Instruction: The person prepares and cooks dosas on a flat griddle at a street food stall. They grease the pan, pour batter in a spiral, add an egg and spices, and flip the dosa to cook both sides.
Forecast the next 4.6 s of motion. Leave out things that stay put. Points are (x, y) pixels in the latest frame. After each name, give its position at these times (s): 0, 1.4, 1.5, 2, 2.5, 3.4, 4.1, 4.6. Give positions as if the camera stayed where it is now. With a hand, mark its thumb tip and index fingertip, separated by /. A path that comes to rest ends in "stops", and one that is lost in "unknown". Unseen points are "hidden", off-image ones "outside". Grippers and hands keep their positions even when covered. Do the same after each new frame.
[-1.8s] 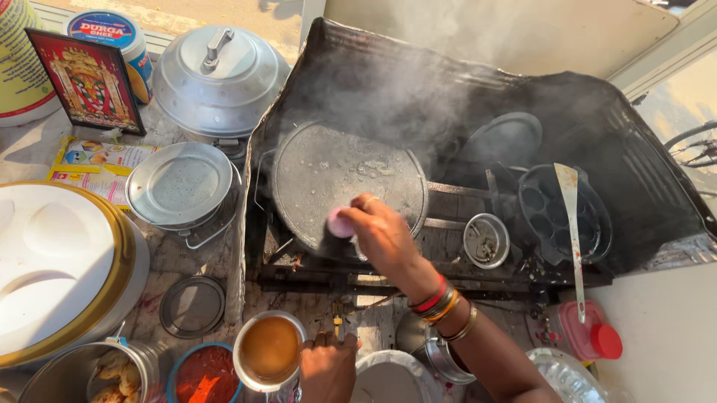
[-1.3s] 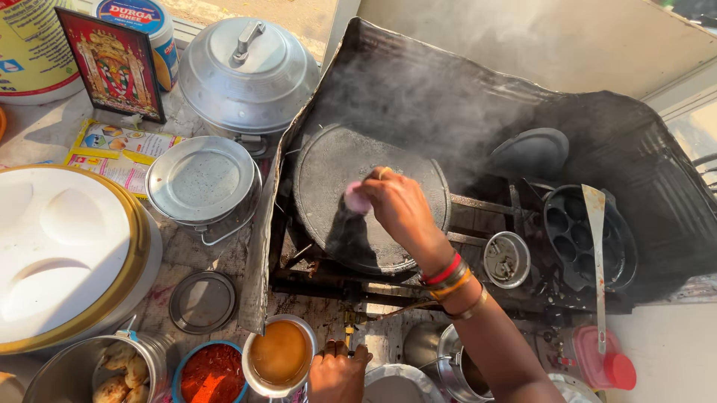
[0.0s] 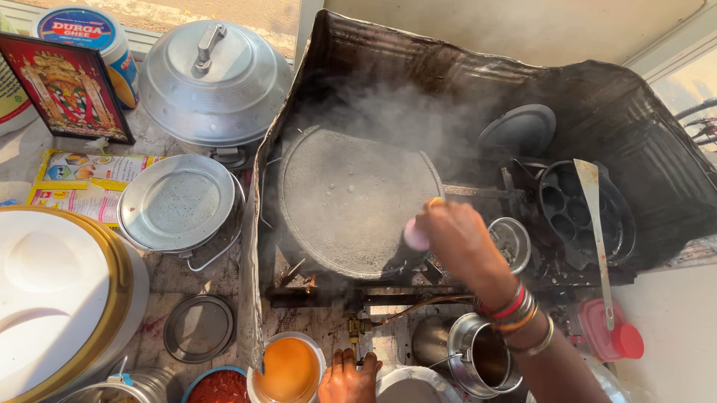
cut red onion: (416, 234) (380, 256) (314, 239) (391, 203) (320, 242) (493, 238) (506, 242) (506, 242)
left hand: (380, 367)/(368, 354) (365, 358)/(363, 348) (378, 349)/(367, 339) (377, 349)/(363, 347) (376, 355)/(368, 342) (360, 338)/(352, 339) (374, 323)/(362, 320) (375, 321)/(365, 318)
right hand: (428, 230)/(419, 227) (390, 251)/(387, 244) (327, 235)/(325, 235) (408, 197)/(399, 195) (336, 244)/(339, 247) (508, 231)/(502, 225) outside outside

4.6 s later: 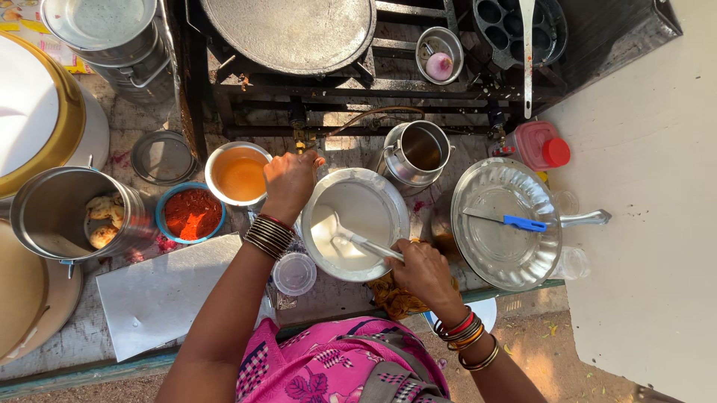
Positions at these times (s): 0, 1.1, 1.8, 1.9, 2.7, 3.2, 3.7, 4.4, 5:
steel ladle: (375, 247) (382, 207) (378, 70) (367, 47) outside outside (344, 13) (324, 28) (303, 5)
left hand: (325, 156)/(317, 157) (317, 160)/(318, 159) (321, 168)/(324, 166) (326, 171)/(323, 170) (325, 185)/(323, 179) (327, 183)/(322, 177) (322, 188)/(322, 178) (323, 185)/(320, 180) (324, 180)/(318, 175)
right hand: (391, 259)/(400, 251) (415, 240)/(416, 240) (417, 105)/(414, 105) (405, 82)/(404, 83) (398, 8)/(412, 1) (384, 40)/(385, 28) (376, 55)/(380, 40) (368, 67)/(367, 51) (347, 43)/(344, 28)

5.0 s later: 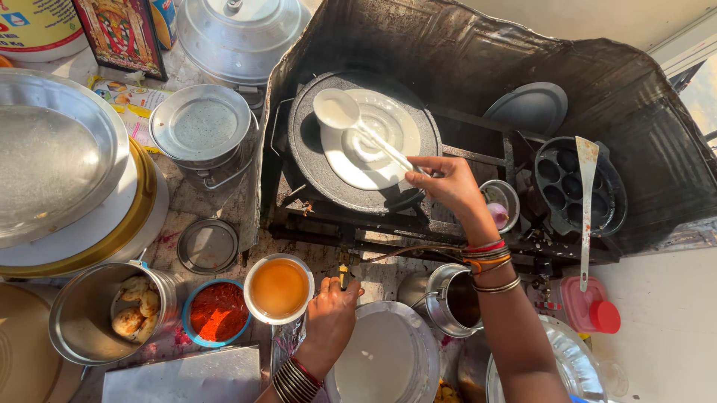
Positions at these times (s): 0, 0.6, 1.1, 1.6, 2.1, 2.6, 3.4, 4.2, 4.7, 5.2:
steel ladle: (378, 140) (420, 127) (418, 219) (406, 111) (382, 206) (455, 162) (449, 134) (430, 223) (427, 160) (379, 171)
left hand: (357, 292)/(352, 285) (357, 295)/(353, 286) (357, 300)/(354, 290) (358, 297)/(353, 290) (359, 296)/(354, 291) (345, 302)/(351, 287) (354, 298)/(349, 293) (350, 279)/(351, 273) (350, 274)/(355, 267) (357, 276)/(357, 269)
right hand: (410, 176)/(409, 159) (441, 162)/(444, 144) (454, 258)/(450, 238) (429, 146)/(434, 132) (426, 243)/(419, 224) (482, 202)/(483, 187) (472, 167)/(472, 154) (456, 259)/(454, 239) (453, 203)/(458, 180) (409, 202)/(416, 175)

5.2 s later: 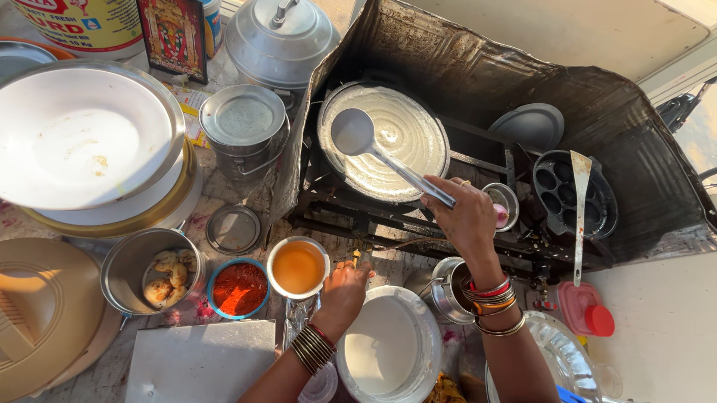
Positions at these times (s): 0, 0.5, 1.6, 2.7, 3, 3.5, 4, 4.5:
steel ladle: (397, 167) (452, 192) (417, 359) stops
long flat metal spatula: (580, 210) (580, 210) (572, 207) (482, 281) (472, 272) (515, 302) (497, 223) (502, 167)
left hand: (366, 273)/(367, 266) (359, 278)/(366, 269) (355, 263)/(349, 259) (361, 257)/(357, 254) (364, 254)/(361, 252) (361, 264)/(359, 259) (358, 270)/(352, 267) (359, 273)/(354, 269)
right hand: (420, 200)/(427, 176) (488, 236)/(491, 212) (549, 224)/(577, 207) (489, 267)/(487, 269) (474, 267)/(474, 258) (564, 334)/(566, 321) (528, 275)/(531, 261) (526, 197)/(536, 184)

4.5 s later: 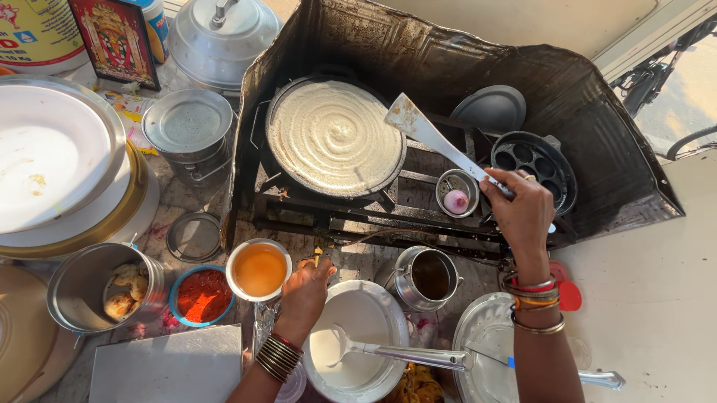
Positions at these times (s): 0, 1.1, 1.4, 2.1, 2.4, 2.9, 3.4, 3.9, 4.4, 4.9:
long flat metal spatula: (454, 154) (428, 130) (408, 142) (498, 288) (456, 279) (501, 303) (511, 299) (455, 192) (462, 147) (391, 104)
right hand: (483, 182)/(492, 169) (469, 162)/(473, 151) (450, 166)/(452, 160) (524, 299)/(529, 284) (471, 282)/(469, 280) (529, 320)/(535, 306) (562, 338)/(554, 327) (494, 227)/(503, 214) (491, 173)/(501, 163) (413, 120)/(422, 112)

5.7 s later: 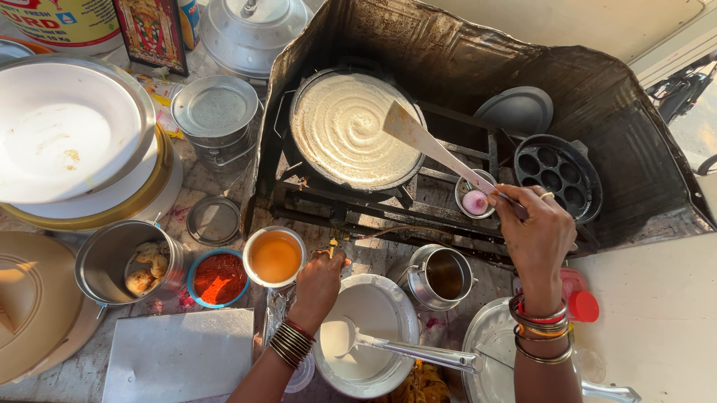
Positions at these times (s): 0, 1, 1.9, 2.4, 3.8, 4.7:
long flat metal spatula: (454, 163) (478, 198) (479, 176) (478, 201) stops
right hand: (492, 195)/(501, 186) (504, 231)/(518, 220) (502, 227)/(515, 208) (510, 244)/(522, 227) (504, 239)/(514, 222) (501, 239)/(511, 222)

